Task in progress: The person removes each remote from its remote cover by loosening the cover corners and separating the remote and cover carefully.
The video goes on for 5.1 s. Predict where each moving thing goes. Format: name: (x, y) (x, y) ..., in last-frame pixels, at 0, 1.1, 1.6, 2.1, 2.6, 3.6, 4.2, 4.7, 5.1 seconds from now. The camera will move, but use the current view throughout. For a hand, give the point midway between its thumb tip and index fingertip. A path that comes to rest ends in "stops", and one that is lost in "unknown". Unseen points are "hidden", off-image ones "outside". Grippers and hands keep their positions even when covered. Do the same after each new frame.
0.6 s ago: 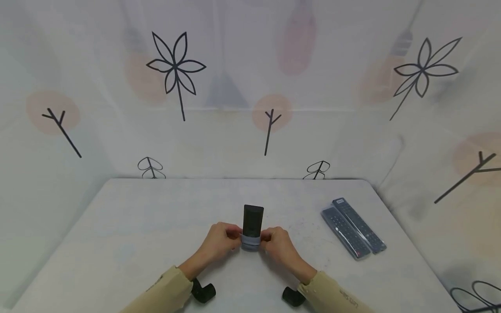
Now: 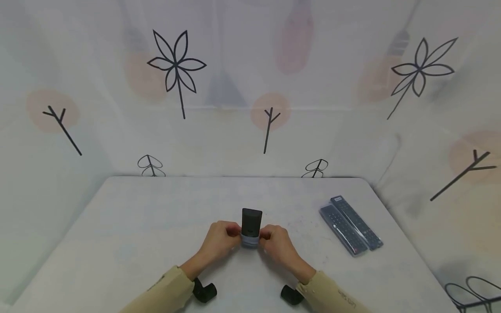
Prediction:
translucent bluish remote cover: (250, 242) (251, 240) (250, 241) (251, 240) (251, 241) (251, 239) (249, 235) (240, 234) (237, 229)
left hand: (248, 237) (248, 237) (248, 237) (248, 237) (248, 237) (249, 234) (247, 224) (247, 222) (244, 221)
right hand: (265, 241) (267, 235) (270, 226) (272, 213) (263, 212) (261, 210) (269, 210) (269, 219) (272, 221)

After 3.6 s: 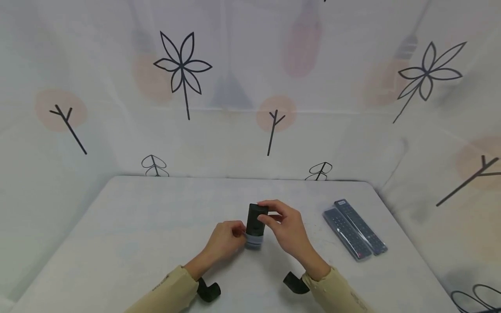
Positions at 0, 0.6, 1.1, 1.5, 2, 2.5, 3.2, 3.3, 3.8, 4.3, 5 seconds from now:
black remote control: (255, 226) (258, 224) (257, 228) (258, 227) (259, 215) (259, 214) (264, 222) (264, 222) (263, 234) (266, 238) (269, 242)
translucent bluish remote cover: (254, 241) (252, 237) (243, 236) (240, 231) (237, 218) (236, 214) (240, 217) (239, 217) (238, 227) (239, 233) (241, 237)
left hand: (252, 236) (250, 226) (250, 224) (247, 223) (237, 213) (234, 209) (239, 215) (239, 215) (241, 226) (237, 233) (238, 231)
right hand: (265, 212) (273, 212) (273, 222) (276, 224) (283, 210) (287, 208) (288, 221) (288, 223) (281, 237) (286, 240) (292, 241)

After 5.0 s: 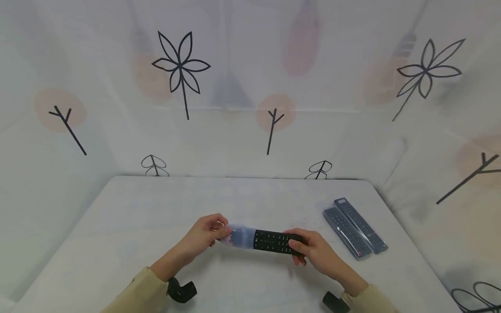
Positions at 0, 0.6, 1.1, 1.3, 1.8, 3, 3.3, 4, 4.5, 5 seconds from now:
translucent bluish remote cover: (240, 237) (237, 239) (235, 238) (235, 237) (234, 237) (231, 239) (230, 240) (230, 231) (232, 236) (237, 248)
left hand: (237, 230) (234, 230) (231, 229) (229, 229) (228, 229) (225, 230) (224, 229) (227, 221) (233, 224) (230, 248)
right hand: (292, 240) (293, 241) (294, 241) (294, 241) (294, 241) (296, 242) (296, 242) (291, 241) (294, 241) (301, 228)

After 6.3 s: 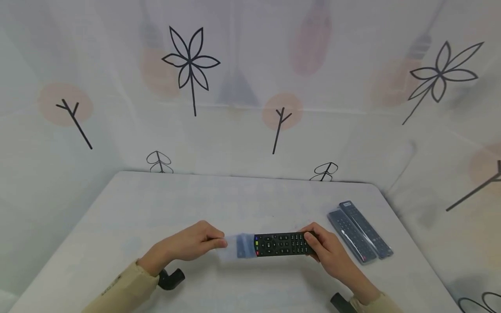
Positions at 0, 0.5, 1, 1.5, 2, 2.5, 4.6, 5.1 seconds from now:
black remote control: (277, 244) (281, 243) (283, 243) (283, 243) (281, 244) (276, 246) (318, 230) (304, 234)
translucent bluish remote cover: (239, 246) (239, 243) (238, 244) (236, 244) (234, 243) (231, 245) (174, 212) (187, 221)
left hand: (224, 249) (220, 248) (217, 249) (216, 250) (214, 249) (222, 249) (175, 214) (185, 222)
right hand: (309, 235) (312, 235) (314, 235) (314, 236) (312, 236) (307, 239) (349, 229) (334, 231)

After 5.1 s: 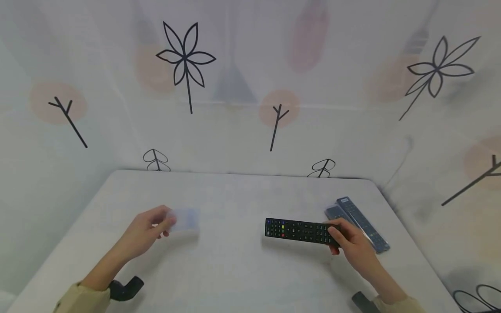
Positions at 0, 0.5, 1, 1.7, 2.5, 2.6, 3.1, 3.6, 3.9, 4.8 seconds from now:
black remote control: (302, 231) (291, 238) (273, 250) (259, 237) (237, 231) (235, 230) (222, 230) (208, 232) (206, 231) (202, 233)
left hand: (182, 222) (185, 226) (192, 216) (194, 212) (196, 216) stops
right hand: (332, 228) (318, 238) (300, 246) (286, 225) (265, 212) (262, 211) (246, 207) (229, 210) (224, 211) (221, 220)

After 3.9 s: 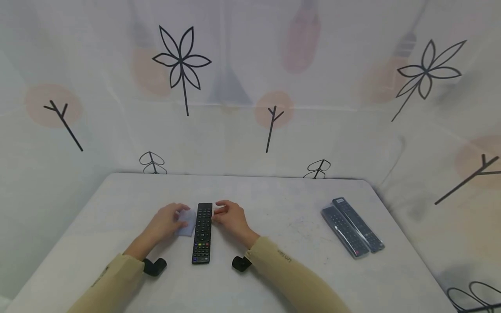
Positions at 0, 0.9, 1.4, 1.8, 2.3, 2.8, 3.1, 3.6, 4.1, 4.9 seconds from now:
left hand: (194, 218) (194, 218) (193, 219) (192, 219) (192, 219) (192, 219) (192, 218) (192, 218) (191, 213) (203, 212)
right hand: (221, 213) (218, 221) (232, 212) (257, 209) (309, 209) (356, 218) (361, 227) (358, 229) (359, 230) (354, 230)

